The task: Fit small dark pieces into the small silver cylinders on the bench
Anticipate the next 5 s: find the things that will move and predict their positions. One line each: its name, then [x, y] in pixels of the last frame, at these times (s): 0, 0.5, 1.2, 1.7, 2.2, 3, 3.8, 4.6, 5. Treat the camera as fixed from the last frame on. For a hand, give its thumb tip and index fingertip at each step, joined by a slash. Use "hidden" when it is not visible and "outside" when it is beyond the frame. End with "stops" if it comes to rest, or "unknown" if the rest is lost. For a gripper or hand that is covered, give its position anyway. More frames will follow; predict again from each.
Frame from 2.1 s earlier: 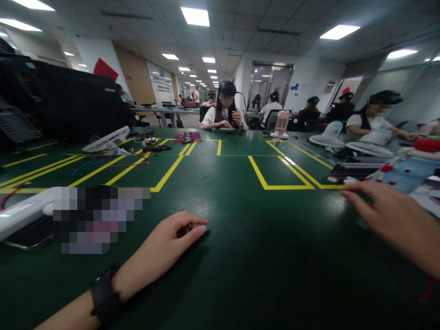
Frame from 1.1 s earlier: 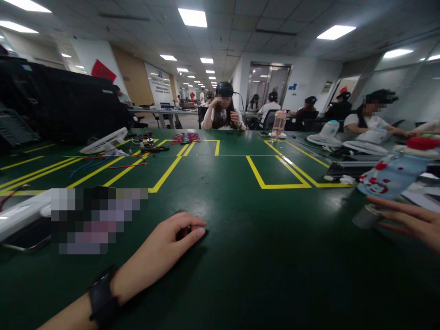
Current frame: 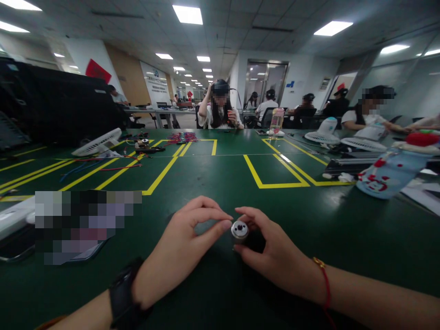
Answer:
small silver cylinder: [239, 232] [283, 212] [331, 213] [362, 213] [362, 213] [308, 222] [239, 235] [296, 213] [366, 212]
small dark ring piece: [239, 227] [230, 243] stops
left hand: [229, 223]/[234, 227] [205, 230]/[211, 221] [195, 230]/[198, 231] [193, 230]/[195, 233] [195, 232]/[198, 232] [195, 231]/[197, 235] [238, 230]/[245, 228] [196, 227]/[199, 211] [192, 226]/[195, 215]
right hand: [239, 249]/[236, 211] [286, 221]/[283, 197] [325, 220]/[330, 194] [288, 214]/[286, 211] [374, 202]/[377, 201] unknown

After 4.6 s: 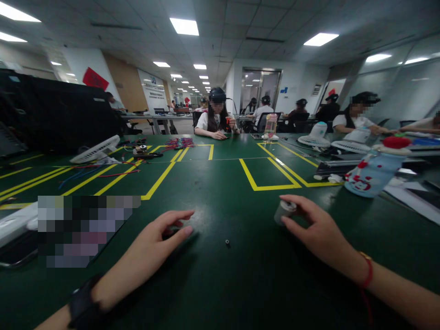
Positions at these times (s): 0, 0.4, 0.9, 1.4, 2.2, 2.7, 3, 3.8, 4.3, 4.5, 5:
small silver cylinder: [285, 212] [350, 209] [348, 212] [348, 212] [348, 212] [348, 212] [348, 212] [346, 212] [233, 238] [231, 238] [238, 234]
small dark ring piece: [228, 243] [228, 243] hidden hidden hidden hidden hidden hidden hidden [232, 233] [229, 242]
left hand: [193, 227]/[196, 213] [190, 226]/[192, 217] [186, 227]/[190, 221] [191, 229]/[195, 225] [192, 231]/[195, 228] [191, 231]/[196, 228] [192, 231]/[197, 229] [192, 232]/[196, 230] [191, 230]/[196, 228] [205, 229]/[210, 224] [227, 240]/[230, 240]
right hand: [287, 219]/[283, 198] [344, 213]/[352, 197] [234, 237]/[232, 234] [356, 205]/[357, 203] [358, 205]/[357, 202] [357, 205]/[360, 202] [365, 198]/[363, 200] [353, 205]/[358, 200] [238, 251]/[233, 228] [233, 260]/[233, 216] [242, 254]/[235, 219]

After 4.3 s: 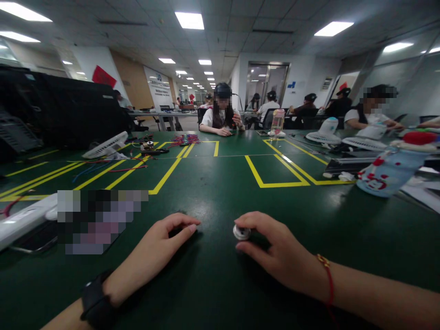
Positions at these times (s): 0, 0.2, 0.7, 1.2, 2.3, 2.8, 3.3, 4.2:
small silver cylinder: [241, 234] [239, 235] [246, 231] [347, 203] [345, 197] [345, 197] [345, 197] [235, 224]
small dark ring piece: hidden [239, 229] [235, 238] [233, 241] hidden hidden hidden [236, 227]
left hand: [198, 225]/[203, 223] [212, 224]/[217, 220] [234, 236]/[237, 236] [193, 220]/[198, 218] [192, 215]/[196, 221] [192, 215]/[196, 223] [192, 216]/[197, 223] [231, 223]/[237, 223]
right hand: [246, 247]/[240, 224] [240, 256]/[241, 212] [249, 250]/[242, 215] [342, 212]/[345, 195] unknown

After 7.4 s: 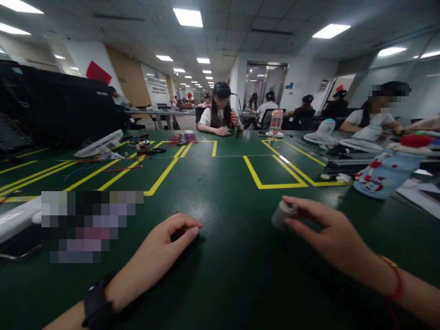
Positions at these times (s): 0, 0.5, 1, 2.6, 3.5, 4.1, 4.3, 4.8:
small silver cylinder: [283, 214] [238, 231] [246, 231] [357, 215] [297, 222] [236, 230] [239, 229] [269, 213]
small dark ring piece: hidden hidden hidden hidden hidden [237, 223] [239, 223] [229, 241]
left hand: [199, 228]/[204, 230] [237, 222]/[243, 220] [233, 240]/[237, 234] [193, 229]/[197, 229] [194, 231]/[199, 231] [221, 226]/[224, 219] [238, 218]/[242, 221] [219, 229]/[225, 217]
right hand: [294, 221]/[288, 199] [242, 249]/[241, 210] [252, 243]/[242, 216] [367, 206]/[369, 206] unknown

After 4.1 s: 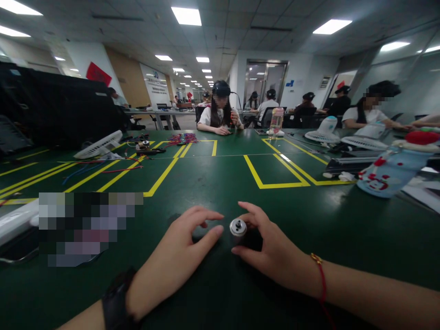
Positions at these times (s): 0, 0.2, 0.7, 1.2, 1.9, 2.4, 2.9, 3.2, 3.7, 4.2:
small silver cylinder: [237, 232] [240, 232] [271, 215] [364, 209] [350, 208] [350, 208] [354, 209] [275, 217] [243, 227] [250, 229]
small dark ring piece: [238, 225] [240, 225] [230, 243] [230, 243] hidden hidden hidden hidden hidden hidden
left hand: [221, 228]/[225, 221] [238, 220]/[243, 223] [219, 231]/[226, 219] [189, 224]/[196, 219] [192, 227]/[195, 231] [194, 228]/[196, 231] [193, 229]/[196, 232] [194, 231]/[201, 228] [233, 227]/[237, 226] [228, 226]/[232, 228]
right hand: [238, 253]/[239, 204] [241, 249]/[239, 212] [272, 225]/[268, 201] [346, 208]/[360, 190] unknown

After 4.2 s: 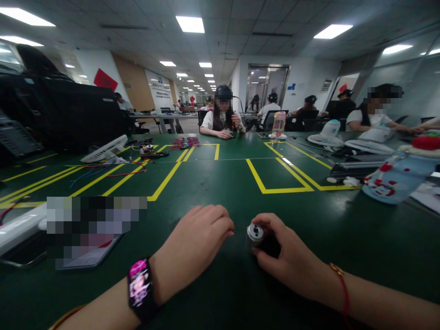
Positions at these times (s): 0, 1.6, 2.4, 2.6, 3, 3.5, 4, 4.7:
small silver cylinder: [254, 237] [364, 213] [364, 213] [364, 213] [364, 213] [364, 212] [243, 234] [246, 238]
left hand: [232, 232]/[235, 234] [180, 240]/[187, 232] [181, 241]/[189, 231] [182, 241]/[189, 230] [181, 241]/[189, 231] [182, 242]/[189, 230] [192, 240]/[198, 227] [244, 223]/[247, 228]
right hand: [260, 250]/[253, 225] [251, 255]/[249, 251] [369, 201]/[374, 199] [372, 199]/[380, 200] [372, 203]/[375, 203] [366, 205]/[365, 198] [247, 248]/[237, 215] [250, 253]/[245, 213]

